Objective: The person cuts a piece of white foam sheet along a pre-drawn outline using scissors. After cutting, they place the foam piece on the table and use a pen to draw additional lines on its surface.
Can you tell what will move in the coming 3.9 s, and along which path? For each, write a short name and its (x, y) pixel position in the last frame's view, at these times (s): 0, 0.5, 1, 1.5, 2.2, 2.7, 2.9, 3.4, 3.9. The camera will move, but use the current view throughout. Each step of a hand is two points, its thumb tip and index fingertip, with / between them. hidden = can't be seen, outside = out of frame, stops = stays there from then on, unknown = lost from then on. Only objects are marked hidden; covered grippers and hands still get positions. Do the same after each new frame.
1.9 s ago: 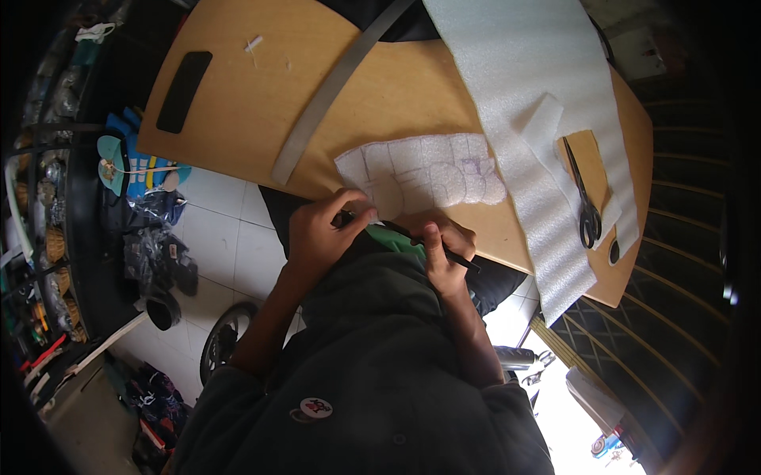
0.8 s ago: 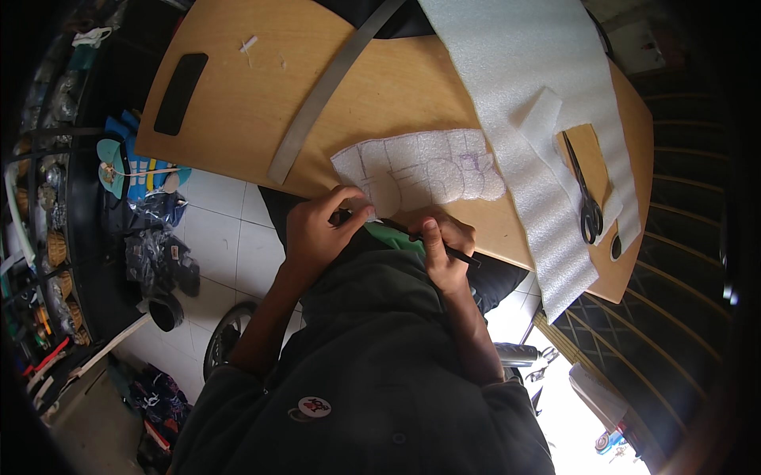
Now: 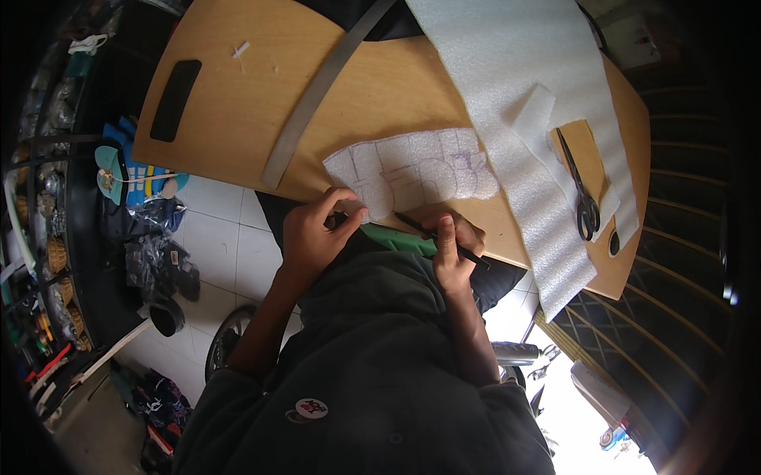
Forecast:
small white foam cutout with drawn lines: (411, 170) (412, 175) (419, 174) (419, 174) (419, 174) (413, 174) (409, 175) (406, 184) (404, 185)
black pen: (441, 240) (469, 241) (485, 255) (475, 268) (461, 261) (513, 232) (459, 205) (442, 181) (431, 176)
black pen cap: (335, 220) (325, 212) (402, 231) (413, 260) (369, 217) (337, 186) (348, 183) (370, 176) (367, 177)
left hand: (364, 213)/(352, 200) (349, 195)/(345, 186) (402, 234)/(408, 213) (406, 263)/(410, 254) (425, 257)/(428, 249) (358, 194)/(353, 184) (363, 151)/(357, 137) (377, 184)/(374, 172) (377, 183)/(372, 171)
right hand: (446, 214)/(428, 225) (496, 225)/(457, 228) (524, 245)/(463, 241) (496, 246)/(443, 258) (459, 238)/(429, 222) (533, 213)/(484, 207) (457, 181)/(441, 184) (413, 145)/(417, 166) (401, 146)/(410, 164)

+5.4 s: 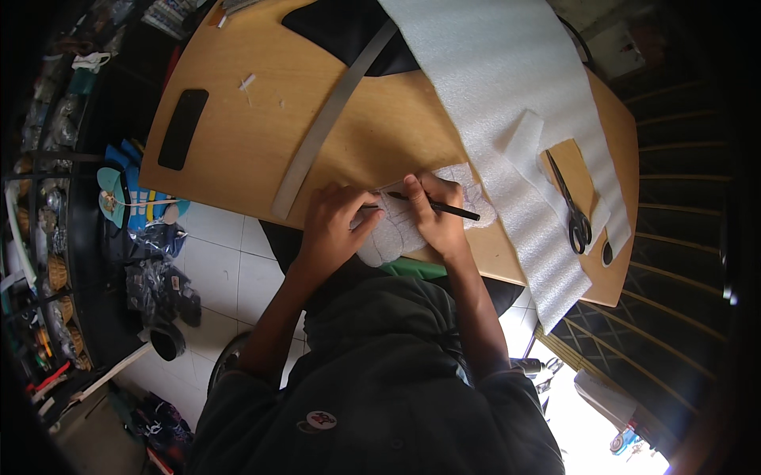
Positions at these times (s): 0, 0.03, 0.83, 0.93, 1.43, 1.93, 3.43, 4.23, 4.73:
black pen: (434, 205) (432, 204) (441, 199) (436, 198) (440, 199) (435, 202) (435, 202) (448, 201) (450, 202)
right hand: (405, 177)/(413, 196) (403, 176)/(412, 196) (414, 168)/(419, 187) (410, 168)/(417, 188) (411, 169)/(417, 188) (406, 174)/(415, 195) (406, 176)/(411, 191) (423, 172)/(426, 193) (424, 173)/(427, 192)

